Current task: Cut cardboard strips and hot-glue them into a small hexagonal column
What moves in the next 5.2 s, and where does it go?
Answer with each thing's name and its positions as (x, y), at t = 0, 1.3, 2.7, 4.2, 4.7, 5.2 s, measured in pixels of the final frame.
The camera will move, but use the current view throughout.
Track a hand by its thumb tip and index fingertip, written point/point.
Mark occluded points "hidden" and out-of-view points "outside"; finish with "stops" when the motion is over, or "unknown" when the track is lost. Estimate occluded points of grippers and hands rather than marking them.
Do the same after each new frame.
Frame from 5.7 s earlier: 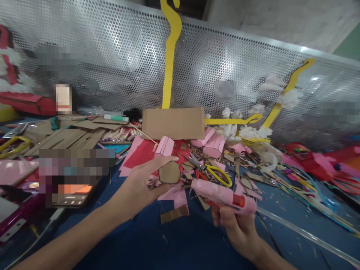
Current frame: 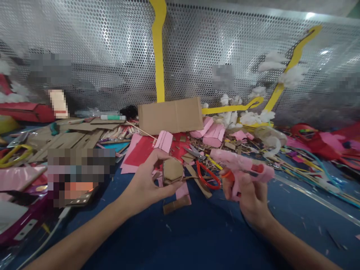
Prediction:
pink hot glue gun: (242, 167) (238, 165) (228, 165) (217, 174) stops
left hand: (182, 181)/(174, 163) (181, 181)/(179, 156) (171, 165)/(170, 154) (176, 163)/(174, 158) (175, 163)/(171, 155) (175, 165)/(169, 153)
right hand: (242, 173)/(222, 177) (238, 170)/(220, 178) (229, 170)/(215, 182) (219, 179)/(223, 204) (216, 182)/(220, 200) (214, 180)/(222, 202)

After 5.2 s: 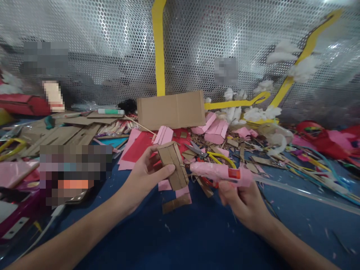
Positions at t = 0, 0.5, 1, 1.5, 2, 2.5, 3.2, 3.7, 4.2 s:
pink hot glue gun: (222, 175) (225, 174) (226, 175) (226, 175) (225, 175) (226, 176) (226, 179) (227, 179) (231, 175)
hexagonal cardboard column: (173, 166) (173, 162) (173, 162) (172, 162) (173, 163) (174, 164) (179, 170) (181, 174) (180, 178)
left hand: (175, 163)/(169, 150) (177, 167)/(165, 152) (180, 169)/(165, 154) (180, 168)/(165, 154) (181, 171)/(165, 156) (181, 171)/(166, 157) (183, 177)/(173, 161) (184, 177)/(177, 166) (181, 170)/(178, 161)
right hand: (217, 180)/(225, 203) (220, 180)/(227, 203) (222, 179)/(226, 203) (221, 180)/(225, 201) (221, 181)/(225, 203) (221, 183)/(226, 206) (223, 185)/(224, 205) (222, 187)/(225, 208) (225, 182)/(227, 201)

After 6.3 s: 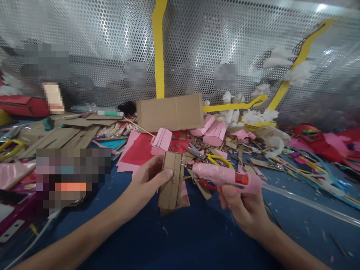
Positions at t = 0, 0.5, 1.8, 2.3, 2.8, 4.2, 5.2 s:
pink hot glue gun: (227, 177) (232, 174) (225, 180) (228, 176) (231, 173) (225, 182) (221, 187)
right hand: (221, 184)/(223, 201) (224, 180)/(226, 203) (219, 188)/(225, 208) unknown

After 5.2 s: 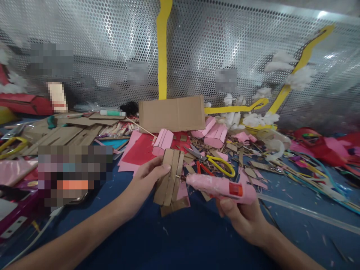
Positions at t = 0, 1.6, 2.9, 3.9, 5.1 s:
left hand: (173, 163)/(177, 159) (173, 162)/(167, 155) (175, 167)/(169, 159) (174, 166)/(168, 158) (171, 161)/(166, 155)

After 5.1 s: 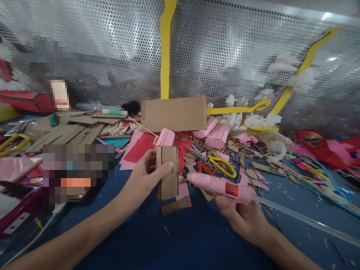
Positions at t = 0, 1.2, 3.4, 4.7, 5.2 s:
right hand: (214, 196)/(217, 209) (217, 194)/(223, 212) (211, 200)/(198, 192) stops

